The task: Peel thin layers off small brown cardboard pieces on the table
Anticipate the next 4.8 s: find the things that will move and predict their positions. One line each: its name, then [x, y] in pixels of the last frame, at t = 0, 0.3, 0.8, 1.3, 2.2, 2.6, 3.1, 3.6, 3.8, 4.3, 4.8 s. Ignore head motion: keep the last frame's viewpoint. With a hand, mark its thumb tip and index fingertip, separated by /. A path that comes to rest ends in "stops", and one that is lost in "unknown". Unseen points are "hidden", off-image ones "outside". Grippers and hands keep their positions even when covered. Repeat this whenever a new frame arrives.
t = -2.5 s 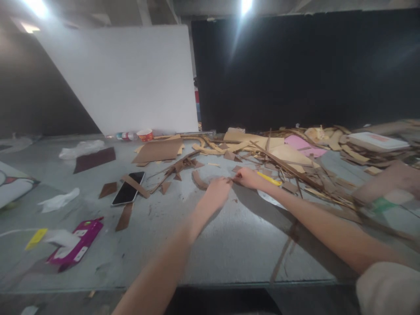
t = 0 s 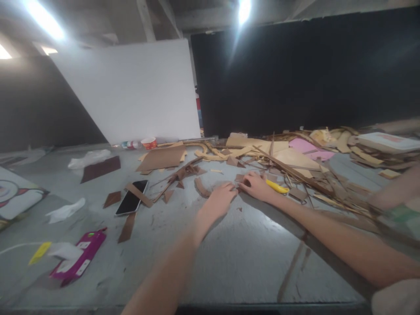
left hand: [227, 197]/[238, 196] [229, 198]/[240, 196] [229, 197]/[238, 196] [230, 198]/[240, 198] [231, 189]/[235, 187] [234, 184]/[234, 190] [234, 186]/[235, 190] [233, 183]/[234, 188] [235, 183]/[235, 188] [230, 179]/[232, 185] [231, 181]/[231, 184]
right hand: [238, 183]/[244, 188] [237, 185]/[244, 190] [237, 187]/[242, 189] [243, 191]/[246, 197] [239, 185]/[239, 189] [238, 182]/[240, 189] [235, 185]/[242, 193] [240, 177]/[238, 183] [239, 179]/[237, 185] [238, 182]/[234, 189] [236, 187]/[234, 194]

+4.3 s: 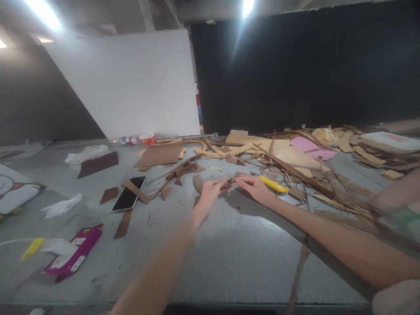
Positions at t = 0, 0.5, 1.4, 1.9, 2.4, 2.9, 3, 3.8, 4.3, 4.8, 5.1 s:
left hand: [229, 177]/[230, 183] [230, 180]/[229, 182] [234, 182]/[234, 189] [235, 184]/[235, 189] [233, 182]/[233, 188] [233, 182]/[232, 185] [233, 182]/[232, 186] [235, 183]/[236, 188] [238, 183]/[236, 190] [218, 182]/[218, 180] [206, 188]/[213, 181]
right hand: [236, 181]/[232, 187] [235, 186]/[232, 192] [235, 181]/[236, 188] [235, 181]/[237, 188] [234, 183]/[234, 186] [235, 183]/[232, 185] [235, 183]/[232, 186] [236, 179]/[238, 188] [237, 180]/[238, 188] [239, 174]/[240, 181] [237, 176]/[238, 180]

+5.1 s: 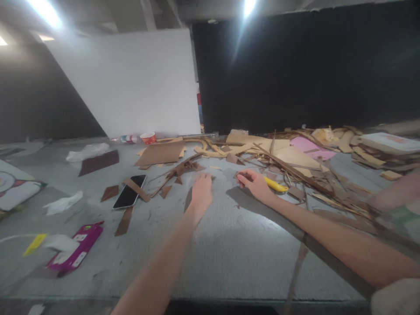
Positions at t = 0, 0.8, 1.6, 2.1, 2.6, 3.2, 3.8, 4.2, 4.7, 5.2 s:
left hand: [206, 186]/[213, 180] [228, 188]/[232, 178] [231, 186]/[236, 183] [231, 187]/[235, 177] [231, 182]/[231, 179] [234, 183]/[231, 180] [233, 182]/[233, 178] [232, 183]/[233, 179] stops

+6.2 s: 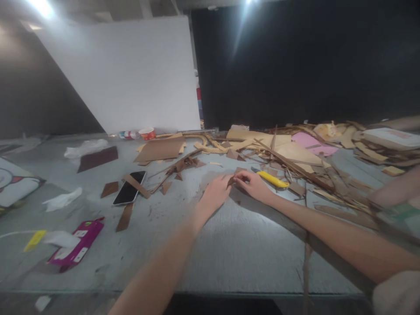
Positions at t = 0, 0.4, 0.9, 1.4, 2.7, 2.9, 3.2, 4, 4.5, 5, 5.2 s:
curved brown cardboard strip: [232, 180] [232, 174] [233, 176] [233, 176] [233, 173] [215, 179] [188, 187] stops
left hand: [231, 184]/[236, 178] [228, 177]/[231, 168] [229, 178]/[235, 173] [231, 178]/[236, 174] [230, 179]/[233, 169] [216, 179]/[221, 171] [208, 169]/[207, 169] [214, 172]/[217, 170] [231, 180]/[231, 175] [225, 178]/[226, 175] [222, 174]/[224, 173]
right hand: [234, 179]/[234, 182] [239, 173]/[237, 177] [237, 177]/[234, 178] [237, 174]/[237, 176] [237, 175]/[236, 178] [239, 172]/[237, 177] [238, 174]/[236, 178] [237, 175]/[235, 178] [233, 178]/[235, 182] [238, 172]/[235, 176] [236, 174]/[234, 172]

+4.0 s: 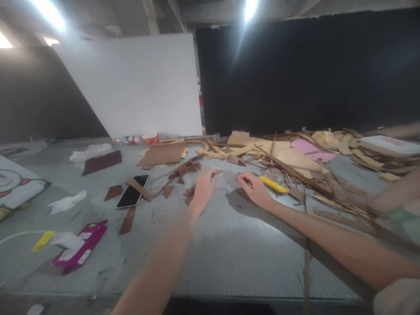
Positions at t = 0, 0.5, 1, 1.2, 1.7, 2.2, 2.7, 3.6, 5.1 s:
left hand: [216, 176]/[219, 175] [232, 185]/[232, 179] [227, 182]/[228, 179] [224, 179]/[225, 177] [233, 179]/[230, 183] [233, 180]/[232, 186] [238, 182]/[234, 179] [238, 182]/[234, 189] [236, 179]/[234, 189]

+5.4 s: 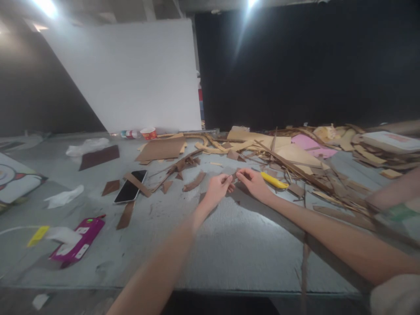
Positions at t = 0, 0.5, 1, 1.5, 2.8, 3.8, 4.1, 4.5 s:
left hand: [236, 175]/[232, 185] [234, 175]/[232, 185] [229, 173]/[230, 180] [227, 180]/[230, 176] [226, 193]/[232, 192] stops
right hand: [237, 173]/[237, 179] [238, 172]/[239, 175] [236, 177]/[236, 179] [237, 183]/[235, 186] [233, 182]/[236, 184] [239, 180]/[240, 190] [236, 183]/[242, 193] [237, 184]/[245, 196]

